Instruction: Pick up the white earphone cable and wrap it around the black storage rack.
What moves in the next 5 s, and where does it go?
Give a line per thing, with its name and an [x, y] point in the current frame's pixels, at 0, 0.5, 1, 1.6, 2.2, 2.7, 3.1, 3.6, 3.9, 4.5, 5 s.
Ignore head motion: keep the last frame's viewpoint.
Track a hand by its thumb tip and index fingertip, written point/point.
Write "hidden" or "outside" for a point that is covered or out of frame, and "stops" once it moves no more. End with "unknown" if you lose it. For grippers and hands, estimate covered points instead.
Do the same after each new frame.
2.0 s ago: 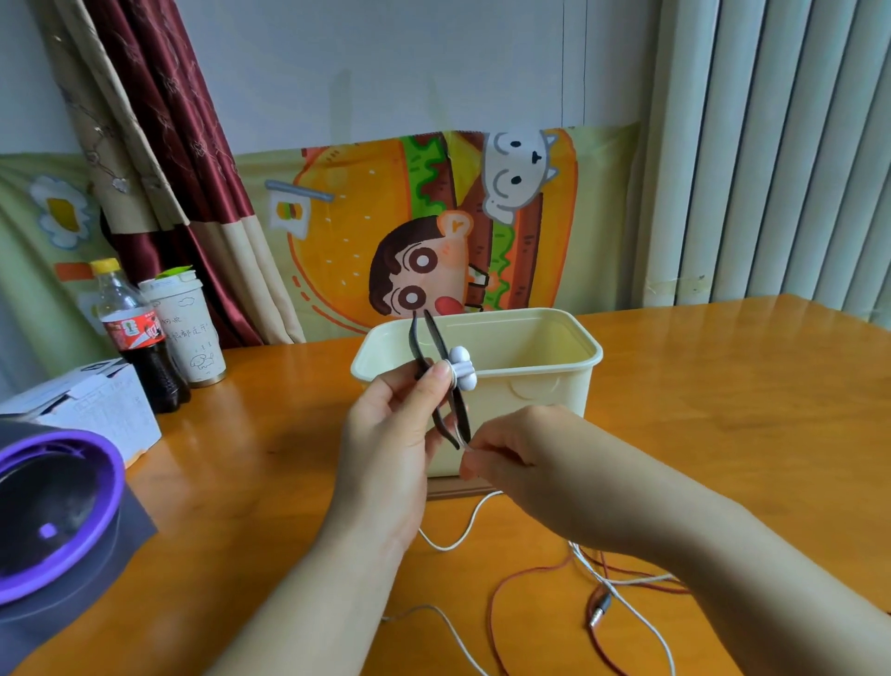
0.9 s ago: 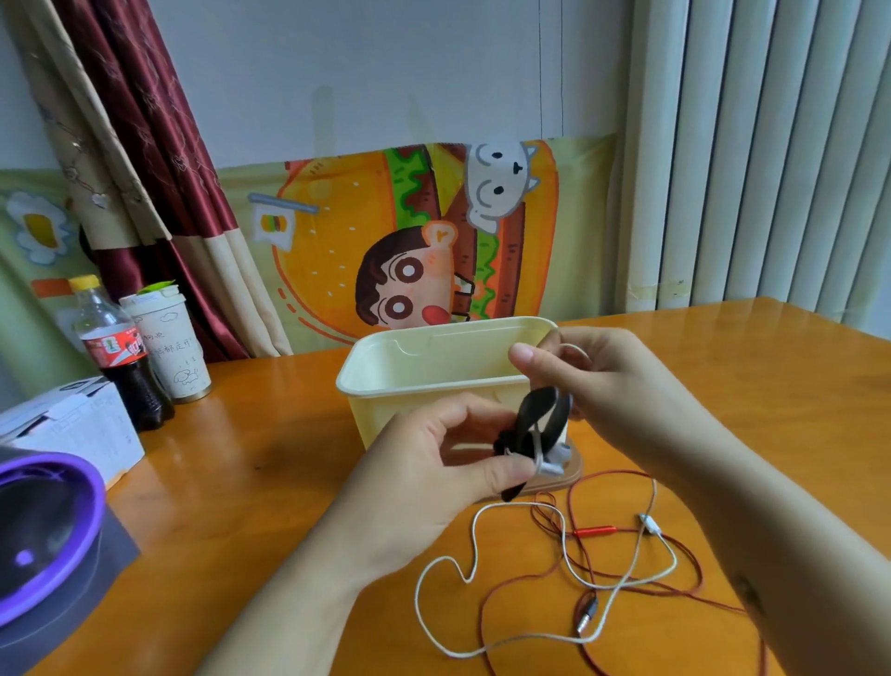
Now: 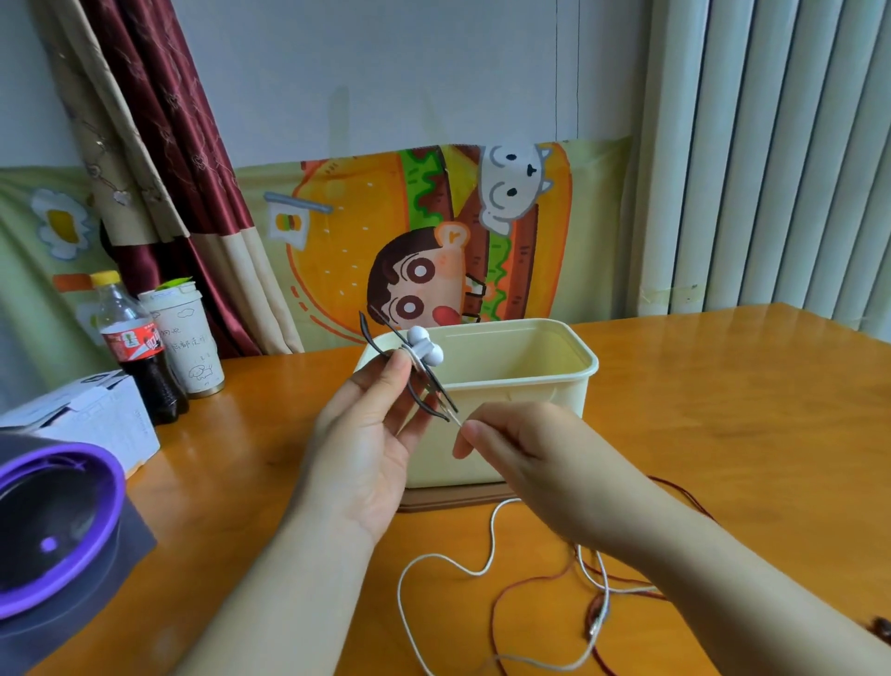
white earphones: [422, 353] [538, 435] [545, 450] [577, 451] [472, 363] [451, 370] [463, 389] [561, 446] [553, 451] [460, 363] [473, 395]
black cable storage rack: [411, 368] [518, 428] [521, 442] [559, 432] [457, 369] [437, 381] [445, 391] [537, 441] [530, 444] [445, 369] [451, 388]
left hand: [407, 359]/[424, 336] [537, 441]/[521, 410] [538, 452]/[528, 422] [560, 464]/[579, 411] [446, 365]/[471, 342] [437, 372]/[456, 351] [457, 388]/[456, 367] [544, 450]/[539, 421] [553, 448]/[539, 422] [443, 372]/[459, 344] [460, 394]/[459, 375]
right hand: [461, 416]/[450, 453] [525, 357]/[547, 403] [521, 358]/[553, 382] [497, 414]/[493, 432] [498, 393]/[480, 413] [465, 428]/[442, 455] [471, 424]/[455, 457] [553, 330]/[536, 355] [535, 331]/[526, 355] [473, 421]/[467, 447] [459, 446]/[443, 451]

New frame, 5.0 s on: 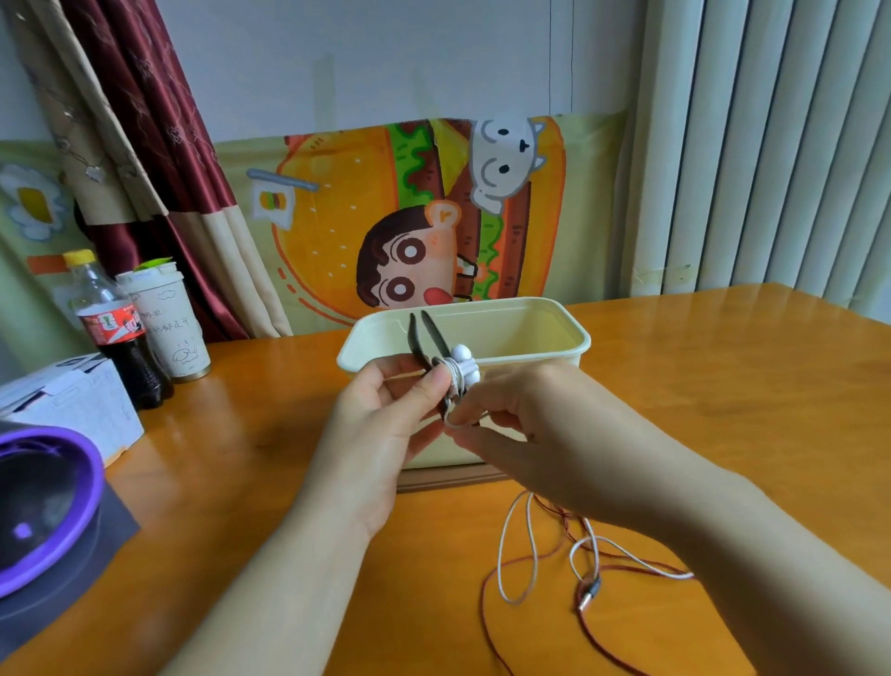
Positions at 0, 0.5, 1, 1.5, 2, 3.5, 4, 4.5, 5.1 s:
white earphones: [461, 372] [540, 422] [524, 382] [432, 343] [490, 376] [442, 356] [524, 417] [570, 455] [397, 344]
black cable storage rack: [439, 365] [519, 426] [509, 383] [423, 353] [473, 370] [433, 364] [510, 417] [563, 441] [389, 352]
left hand: [447, 371]/[447, 352] [519, 412]/[532, 392] [511, 387]/[510, 354] [412, 348]/[421, 324] [488, 386]/[483, 360] [422, 357]/[433, 332] [505, 412]/[509, 388] [555, 443]/[568, 400] [382, 351]/[386, 329]
right hand: [446, 424]/[429, 429] [524, 351]/[538, 358] [485, 377]/[498, 414] [477, 399]/[465, 417] [470, 411]/[464, 439] [475, 416]/[451, 422] [517, 336]/[507, 352] [565, 310]/[559, 336] [459, 428]/[460, 447]

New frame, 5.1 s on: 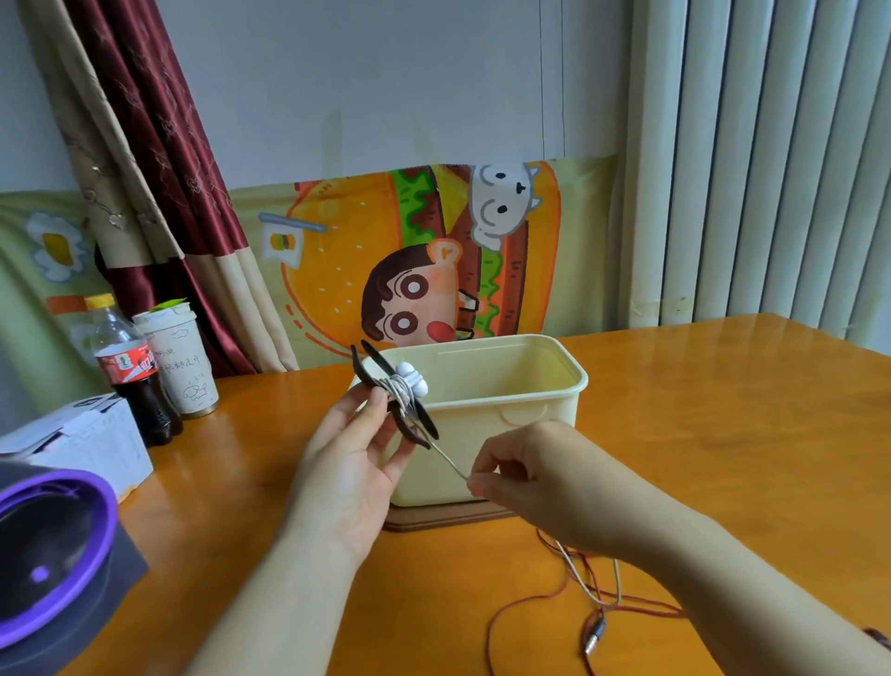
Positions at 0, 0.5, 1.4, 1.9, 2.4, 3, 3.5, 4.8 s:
white earphones: [402, 387] [494, 466] [459, 432] [509, 500] [492, 485] [423, 384] [480, 460] [477, 441]
black cable storage rack: [395, 394] [485, 464] [450, 430] [499, 493] [483, 481] [415, 391] [471, 457] [467, 438]
left hand: [388, 393]/[392, 371] [480, 459]/[487, 434] [447, 426]/[456, 405] [496, 488]/[512, 459] [476, 469]/[492, 447] [407, 386]/[427, 358] [470, 452]/[481, 428] [462, 439]/[471, 416]
right hand: [462, 469]/[464, 487] [531, 365]/[538, 396] [473, 429]/[466, 442] [513, 392]/[526, 410] [525, 361]/[539, 384] [450, 443]/[451, 471] [488, 402]/[504, 416] [497, 395]/[489, 410]

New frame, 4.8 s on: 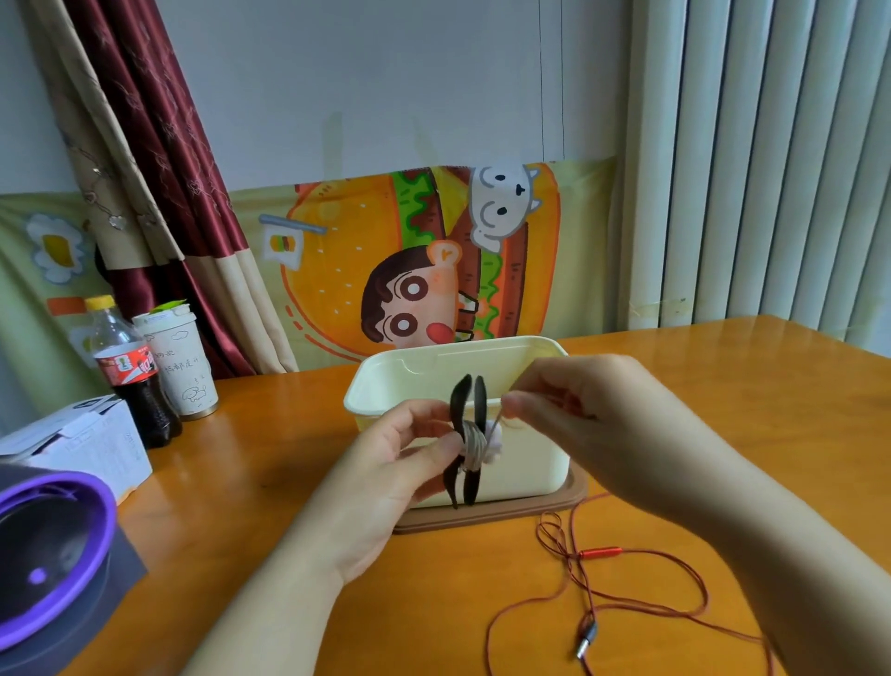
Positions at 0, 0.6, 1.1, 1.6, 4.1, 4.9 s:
white earphones: [476, 443] [496, 487] [486, 433] [455, 408] [433, 453] [453, 421]
black cable storage rack: [466, 440] [489, 481] [481, 421] [430, 393] [449, 460] [442, 442]
left hand: [461, 441]/[470, 418] [477, 479]/[500, 451] [463, 422]/[497, 401] [456, 393]/[472, 368] [467, 418]/[490, 409] [453, 402]/[471, 414]
right hand: [496, 397]/[488, 412] [508, 399]/[507, 418] [507, 363]/[501, 393] [480, 378]/[469, 407] [468, 429]/[443, 389] [458, 430]/[456, 404]

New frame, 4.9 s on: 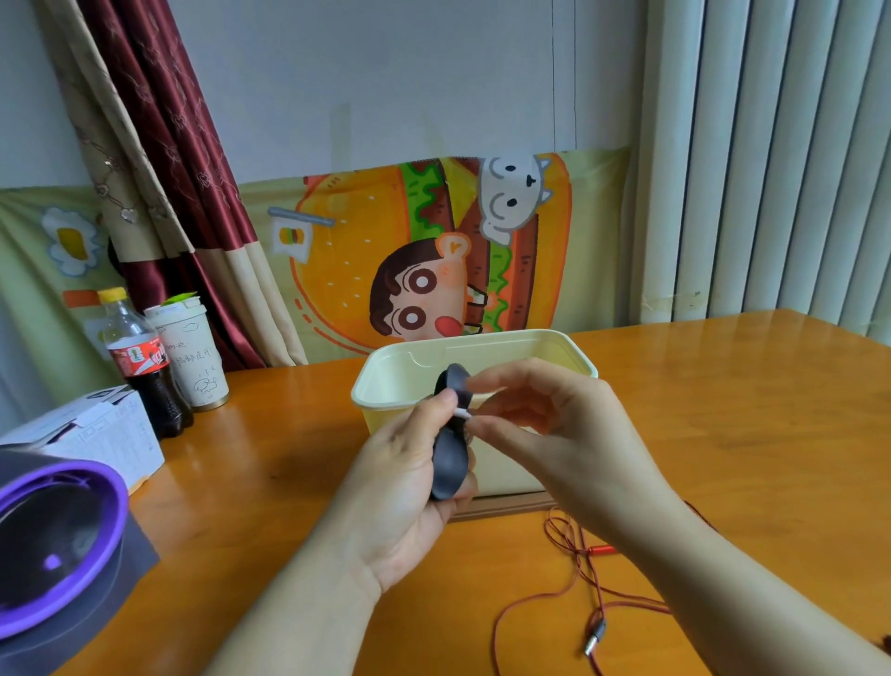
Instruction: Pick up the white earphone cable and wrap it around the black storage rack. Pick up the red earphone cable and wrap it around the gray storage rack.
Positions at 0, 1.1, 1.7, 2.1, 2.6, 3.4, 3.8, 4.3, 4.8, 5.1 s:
white earphones: [461, 414] [444, 406] [453, 417] [458, 377] hidden hidden hidden hidden hidden hidden
black cable storage rack: [450, 435] [452, 393] [464, 431] [459, 387] [490, 383] [527, 378] stops
red earphones: [593, 580] [593, 580] [593, 580] [593, 580] [614, 591] [639, 606] [655, 621] [519, 288] [486, 510] [416, 670]
left hand: [460, 395]/[479, 408] [481, 394]/[487, 345] [461, 355]/[527, 361] [406, 323]/[455, 334] [453, 405]/[461, 383] outside/[550, 651] [505, 505]/[495, 417] [326, 337]/[348, 311] [285, 371]/[318, 373] [396, 368]/[429, 372]
right hand: [466, 424]/[464, 397] [469, 403]/[463, 413] [486, 421]/[463, 359] [491, 339]/[484, 331] [508, 345]/[506, 348] [647, 550]/[622, 534] [565, 441]/[562, 445] [643, 246]/[627, 276] [673, 491]/[654, 443] [402, 463]/[431, 354]

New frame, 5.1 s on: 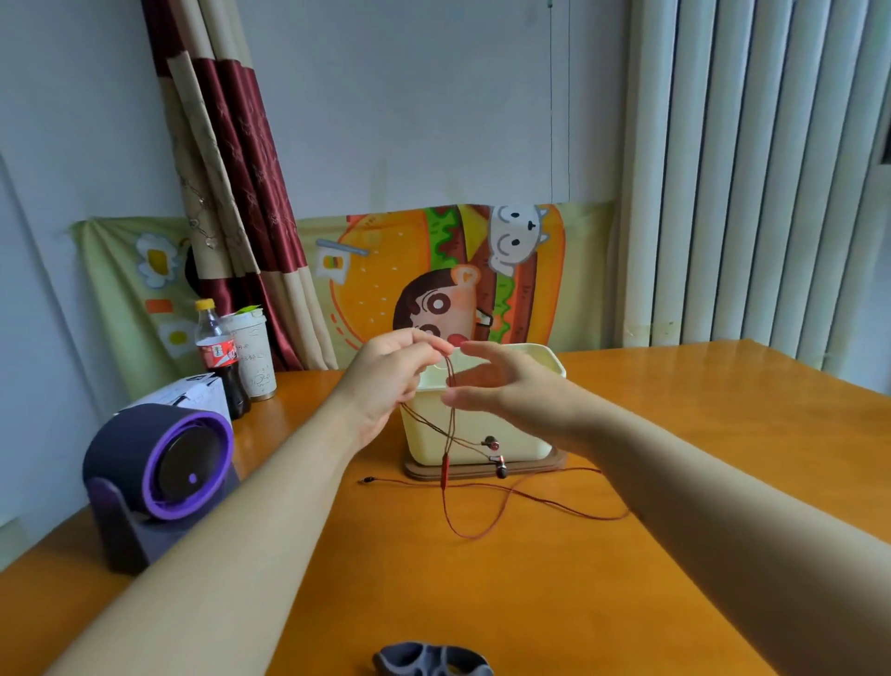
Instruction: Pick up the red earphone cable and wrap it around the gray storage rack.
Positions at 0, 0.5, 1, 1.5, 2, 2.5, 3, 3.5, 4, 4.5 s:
red earphones: [445, 467] [481, 407] [546, 557] [543, 432] [535, 339] [525, 347] [493, 377] [496, 363] [497, 356] [479, 363]
gray cable storage rack: [432, 661] [432, 661] [432, 661] [450, 507] [433, 413] [387, 374] [458, 356] [454, 350] [452, 358] [397, 322]
left hand: [431, 352]/[451, 354] [376, 427]/[396, 425] outside/[447, 631] [457, 532]/[453, 516] [423, 405]/[436, 402] [374, 362]/[393, 367] [457, 345]/[472, 322] [479, 356]/[491, 321] [451, 354]/[461, 331] [395, 319]/[383, 289]
right hand: [437, 396]/[451, 346] [527, 380]/[522, 404] [500, 491]/[497, 511] [531, 318]/[520, 346] [526, 230]/[517, 254] [499, 263]/[495, 284] [464, 339]/[462, 341] [456, 328]/[450, 324] [478, 309]/[482, 319] [498, 386]/[486, 402]

